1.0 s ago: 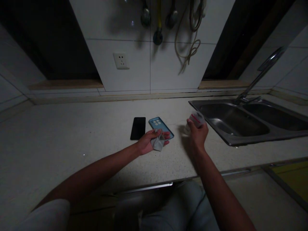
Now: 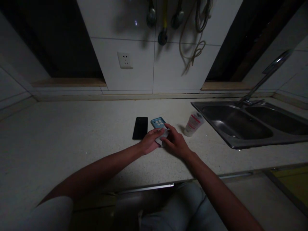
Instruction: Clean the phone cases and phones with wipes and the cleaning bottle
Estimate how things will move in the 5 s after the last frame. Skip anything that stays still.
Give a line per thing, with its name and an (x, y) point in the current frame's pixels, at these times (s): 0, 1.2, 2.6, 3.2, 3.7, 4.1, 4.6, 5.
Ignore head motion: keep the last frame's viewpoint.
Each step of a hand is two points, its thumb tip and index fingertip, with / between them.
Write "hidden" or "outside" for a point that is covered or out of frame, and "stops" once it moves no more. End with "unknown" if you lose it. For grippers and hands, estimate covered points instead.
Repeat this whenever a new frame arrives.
light blue cartoon phone case: (160, 124) (162, 131) (171, 136) (164, 140) (166, 144) (166, 145) (160, 139) (160, 138)
white cleaning wipe: (162, 137) (174, 130) (176, 126) (169, 130) (165, 127) (162, 128) (158, 144) (162, 142)
left hand: (165, 130)/(166, 129) (167, 141)/(169, 143) (169, 140)/(159, 118) (163, 128)/(166, 129) (160, 124)/(171, 131) (156, 122)/(171, 131) (150, 122)/(166, 129) (151, 121)/(165, 128)
right hand: (162, 139)/(164, 124) (177, 127)/(178, 123) (179, 129)/(177, 128) (172, 131)/(171, 129) (165, 132)/(162, 130) (163, 137)/(156, 136) (163, 152)/(162, 157) (167, 151)/(167, 154)

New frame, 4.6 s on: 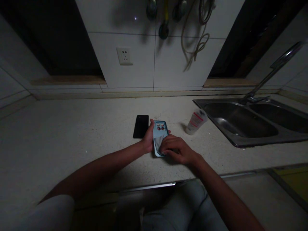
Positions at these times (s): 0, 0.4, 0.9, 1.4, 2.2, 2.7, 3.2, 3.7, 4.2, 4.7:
light blue cartoon phone case: (161, 137) (161, 137) (163, 141) (163, 144) stops
white cleaning wipe: (159, 143) (163, 141) (164, 131) (165, 129) (167, 130) stops
left hand: (151, 120)/(167, 127) (152, 120)/(166, 126) (157, 120)/(170, 128) (160, 121)/(175, 132) (163, 123)/(176, 135) (164, 123)/(175, 134) stops
right hand: (164, 151)/(163, 156) (169, 150)/(169, 153) (170, 135)/(166, 136) (169, 132)/(166, 132) (172, 130)/(168, 129) (168, 131)/(165, 130) (174, 129)/(170, 129) (174, 129)/(170, 128) (171, 129)/(168, 129) (169, 131)/(166, 130)

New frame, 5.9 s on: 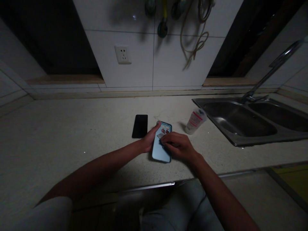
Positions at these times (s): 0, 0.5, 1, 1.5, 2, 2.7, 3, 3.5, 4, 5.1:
light blue cartoon phone case: (162, 142) (161, 139) (163, 142) (165, 145) (162, 138) (162, 138) (163, 144) (156, 139) (157, 139) (163, 141)
white cleaning wipe: (161, 137) (162, 137) (168, 129) (167, 127) (158, 134) (165, 135) (168, 127) (173, 116) (170, 120) (156, 122)
left hand: (161, 121)/(168, 132) (157, 120)/(168, 129) (161, 121)/(170, 132) (162, 122)/(173, 135) (154, 120)/(169, 128) (155, 120)/(168, 129) (156, 120)/(172, 131) (157, 121)/(168, 128) (161, 125)/(161, 129) (154, 119)/(161, 126)
right hand: (165, 143)/(161, 144) (166, 145)/(163, 146) (169, 132)/(167, 129) (167, 127)/(163, 126) (160, 143)/(153, 142) (169, 141)/(162, 140) (162, 125)/(156, 124) (175, 111)/(175, 109) (168, 115)/(168, 113) (157, 133)/(150, 131)

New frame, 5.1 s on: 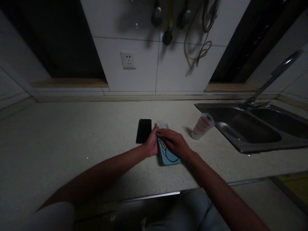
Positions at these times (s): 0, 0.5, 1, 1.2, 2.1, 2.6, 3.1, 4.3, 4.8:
white cleaning wipe: (162, 127) (160, 136) (167, 135) hidden hidden (157, 132) (161, 160) (171, 155) (169, 146)
right hand: (163, 138)/(156, 136) (164, 150)/(156, 149) (167, 143)/(162, 138) (167, 142)/(162, 138) (162, 128)/(155, 125) (160, 142)/(150, 140) (167, 175)/(156, 171) (176, 172)/(168, 169) (176, 152)/(167, 148)

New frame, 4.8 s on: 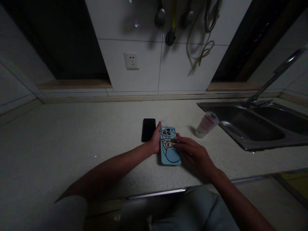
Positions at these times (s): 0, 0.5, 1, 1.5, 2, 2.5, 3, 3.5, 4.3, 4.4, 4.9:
black smartphone: (149, 130) (149, 130) (149, 130) (149, 130) (149, 130) (149, 130) (153, 128) (150, 129) (161, 129) (161, 132) (166, 140)
light blue cartoon phone case: (170, 146) (169, 145) (169, 148) (169, 144) (171, 146) (174, 142) (181, 143) stops
white cleaning wipe: (175, 144) (171, 140) (167, 136) (164, 133) (180, 129) (178, 129) hidden hidden hidden (173, 131) (184, 123)
left hand: (162, 123)/(175, 130) (162, 122)/(174, 126) (162, 123)/(174, 128) (159, 122)/(166, 131) (171, 123)/(172, 131) (173, 129)/(168, 123) (159, 130)/(154, 123) (157, 132)/(148, 118) (166, 132)/(166, 125) (166, 133)/(168, 128) (160, 126)/(173, 131)
right hand: (181, 149)/(173, 146) (172, 130)/(167, 130) (162, 129)/(158, 128) (169, 135)/(165, 137) (182, 120)/(180, 121) (178, 127)/(176, 126) (184, 129)/(182, 129) (179, 130)/(175, 127) (176, 131)/(171, 128) (176, 130)/(172, 128) (180, 122)/(180, 116)

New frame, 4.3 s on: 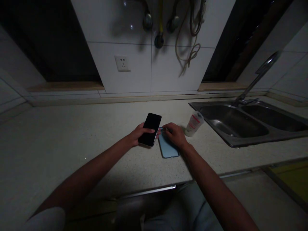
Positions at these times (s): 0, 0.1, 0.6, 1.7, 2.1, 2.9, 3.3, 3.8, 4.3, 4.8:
black smartphone: (150, 130) (151, 132) (155, 140) (153, 136) (156, 137) (153, 130) (155, 136) (156, 138) (154, 133) (157, 137)
white cleaning wipe: hidden (164, 131) (173, 123) (153, 130) (159, 123) (147, 138) (153, 128) (148, 125) (146, 147) (153, 129)
left hand: (155, 132)/(156, 126) (156, 133)/(158, 128) (149, 127)/(163, 131) (144, 124)/(157, 127) (148, 124)/(161, 127) (145, 124)/(157, 127) (149, 124)/(160, 127) (149, 124)/(162, 126) (144, 124)/(160, 127) (149, 124)/(163, 129)
right hand: (166, 131)/(162, 129) (166, 130)/(162, 128) (169, 122)/(170, 116) (154, 130)/(152, 125) (161, 125)/(158, 125) (150, 149)/(149, 146) (154, 136)/(152, 134) (151, 137)/(148, 130) (152, 155)/(146, 153) (157, 142)/(154, 133)

